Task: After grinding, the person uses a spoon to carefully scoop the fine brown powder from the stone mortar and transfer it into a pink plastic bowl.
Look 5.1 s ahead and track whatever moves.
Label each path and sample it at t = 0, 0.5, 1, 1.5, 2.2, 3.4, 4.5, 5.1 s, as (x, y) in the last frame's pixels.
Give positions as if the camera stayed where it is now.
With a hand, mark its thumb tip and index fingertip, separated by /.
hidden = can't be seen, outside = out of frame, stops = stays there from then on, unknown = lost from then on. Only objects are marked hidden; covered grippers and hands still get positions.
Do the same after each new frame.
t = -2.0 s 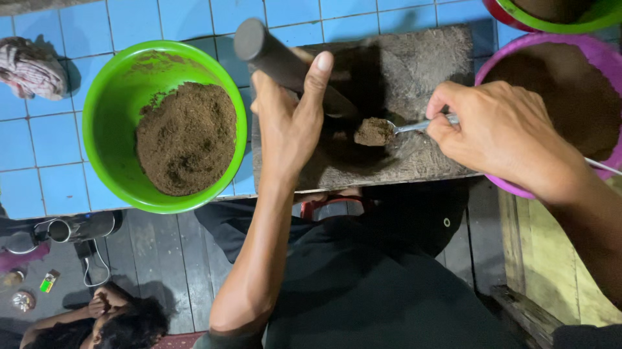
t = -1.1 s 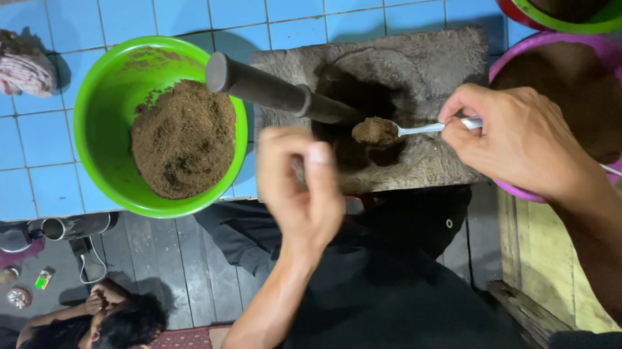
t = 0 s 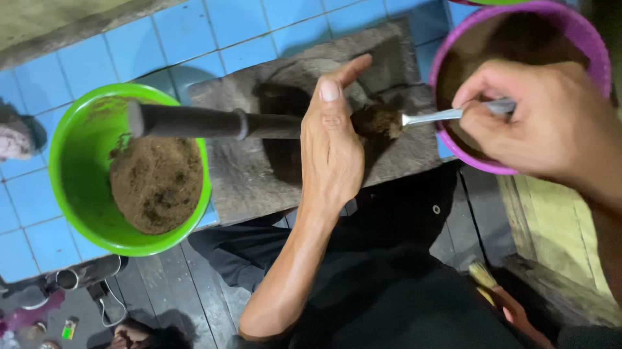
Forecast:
metal spoon: (432, 117) (578, 122) (555, 140) (535, 137) (528, 135) (524, 135) (595, 120) (344, 133)
broken white plastic spoon: (579, 128) (579, 128) (579, 128) (579, 128) (601, 129) outside (559, 110) (559, 110)
left hand: (327, 93)/(368, 67) (616, 88)/(609, 57) (538, 93)/(544, 85) (537, 151)/(535, 156) (528, 136)/(526, 153) (526, 135)/(521, 152) (613, 140)/(602, 151) (166, 130)/(93, 144)
right hand: (471, 116)/(464, 121) (612, 130)/(603, 121) (576, 162)/(574, 157) (547, 169)/(551, 160) outside/(610, 130) outside (585, 160)/(589, 137) (376, 148)/(358, 131)

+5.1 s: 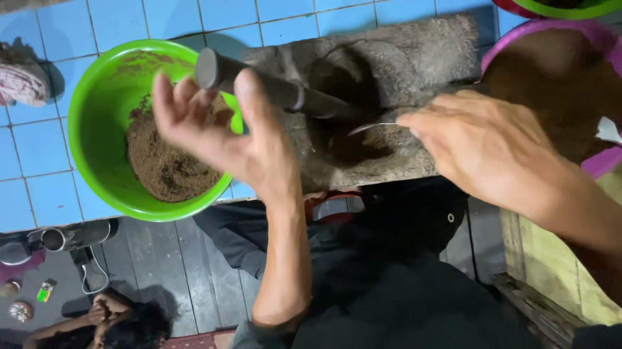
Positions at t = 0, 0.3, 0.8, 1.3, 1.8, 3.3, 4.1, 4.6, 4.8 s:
long dark pestle: (277, 93) (279, 101) (298, 135) (329, 163) (297, 135) (279, 124) stops
metal spoon: (394, 124) (394, 124) (392, 83) (396, 125) (405, 128) (439, 121) (551, 123) (575, 166) (560, 165)
left hand: (243, 85)/(162, 88) (267, 62)/(261, 57) (318, 110)/(331, 100) (355, 157)/(371, 164) (304, 121)/(312, 131) (349, 78)/(389, 55) (479, 48)/(522, 42) (571, 103)/(595, 103) (549, 103)/(572, 102)
right hand: (427, 143)/(408, 124) (430, 148)/(395, 130) (431, 111)/(411, 95) (426, 126)/(414, 135) (438, 121)/(422, 131) (477, 119)/(459, 128) (583, 122)/(560, 125) (585, 183)/(569, 169) (577, 188)/(568, 180)

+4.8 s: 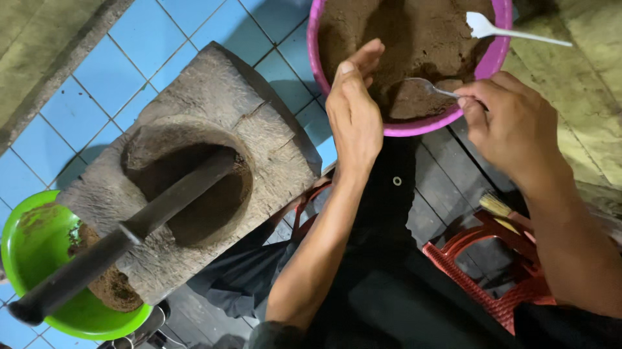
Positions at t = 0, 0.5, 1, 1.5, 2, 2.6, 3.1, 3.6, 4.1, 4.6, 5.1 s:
metal spoon: (443, 92) (445, 73) (428, 89) (464, 95) (460, 76) (454, 82) (458, 76) (448, 77) (438, 69) (261, 157) (209, 167)
left hand: (347, 74)/(380, 50) (339, 77)/(371, 53) (331, 72)/(362, 51) (332, 76)/(363, 55) (332, 80)/(359, 62) (336, 76)/(359, 58) (340, 77)/(364, 61) (347, 72)/(371, 54) (352, 103)/(371, 25) outside/(37, 233) (10, 307)/outside
right hand: (470, 108)/(460, 102) (471, 89)/(465, 83) (449, 105)/(439, 105) (487, 111)/(480, 105) (475, 94)/(476, 80) (466, 101)/(468, 97) (468, 93)/(471, 91) (463, 98)/(464, 80) (466, 93)/(461, 84) (274, 176)/(267, 155) (240, 177)/(232, 164)

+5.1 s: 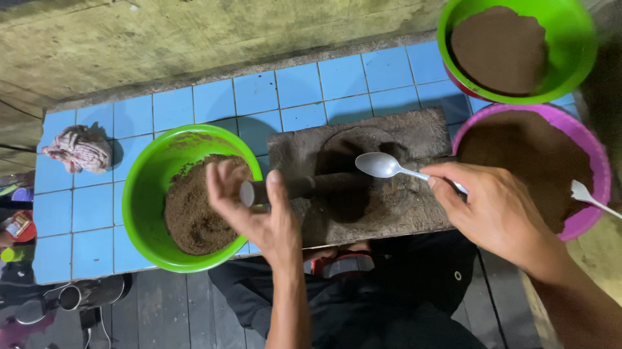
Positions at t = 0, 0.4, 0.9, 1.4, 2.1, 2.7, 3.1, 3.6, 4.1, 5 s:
long dark pestle: (303, 187) (308, 185) (318, 226) (296, 240) (286, 246) stops
metal spoon: (410, 173) (416, 175) (378, 168) (382, 164) (370, 182) (384, 185) (370, 174) (352, 148) (369, 183) (380, 189)
left hand: (271, 179)/(210, 173) (283, 169)/(286, 162) (334, 224)/(349, 225) (311, 236)/(329, 240) (298, 233)/(314, 234) (278, 245)/(297, 249) (284, 249)/(305, 250) (298, 248)/(318, 253) (286, 255)/(309, 256) (288, 255)/(310, 256)
right hand: (438, 189)/(427, 179) (443, 191)/(431, 183) (396, 186)/(379, 171) (414, 180)/(392, 163) (407, 197)/(383, 181) (425, 206)/(412, 198) (403, 187)/(397, 189) (400, 138)/(370, 144) (391, 183)/(401, 199) (413, 190)/(402, 195)

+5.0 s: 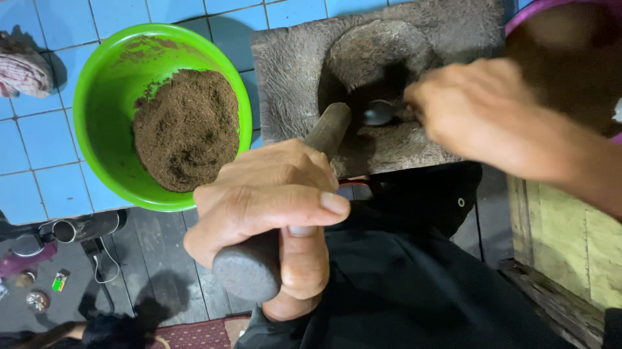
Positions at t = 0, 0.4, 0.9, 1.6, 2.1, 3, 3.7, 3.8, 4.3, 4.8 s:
long dark pestle: (292, 191) (300, 187) (346, 154) (315, 114) (300, 108) stops
metal spoon: (400, 109) (408, 49) (399, 95) (435, 114) (435, 108) outside (603, 149) (615, 151) (621, 120) (561, 96)
left hand: (314, 218)/(344, 212) (329, 196)/(360, 203) (373, 148)/(403, 157) (288, 88)/(300, 78) (209, 102)/(156, 93) outside (616, 84)/(619, 77) (610, 84)/(614, 77) (558, 76)/(572, 55) (536, 64)/(548, 38)
right hand: (447, 109)/(428, 116) (448, 67)/(441, 56) (445, 104)/(438, 107) (473, 104)/(463, 116) (471, 103)/(461, 111) outside (608, 184)/(603, 158) (620, 181)/(611, 158) (618, 152)/(615, 131) (590, 119)/(565, 115)

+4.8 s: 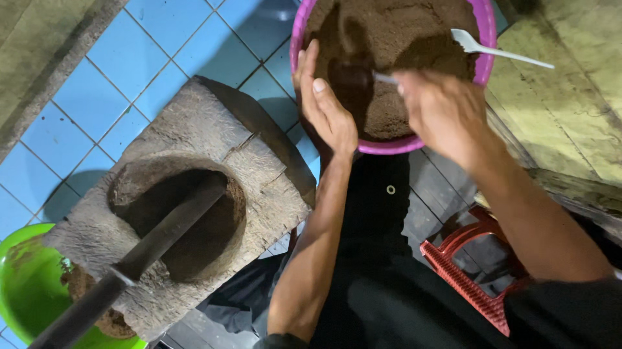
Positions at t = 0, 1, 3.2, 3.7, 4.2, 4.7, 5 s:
long dark pestle: (122, 275) (122, 275) (122, 275) (117, 282) outside outside (149, 337)
metal spoon: (384, 78) (361, 32) (312, 155) (214, 239) (206, 226) (188, 193) (198, 195)
left hand: (317, 89)/(314, 55) (302, 87)/(307, 47) outside/(132, 315) outside outside outside outside
right hand: (419, 87)/(402, 90) (384, 45)/(368, 42) (313, 171)/(298, 156) (224, 237)/(249, 233) (221, 223)/(239, 221) (216, 191)/(203, 183) (222, 188)/(217, 186)

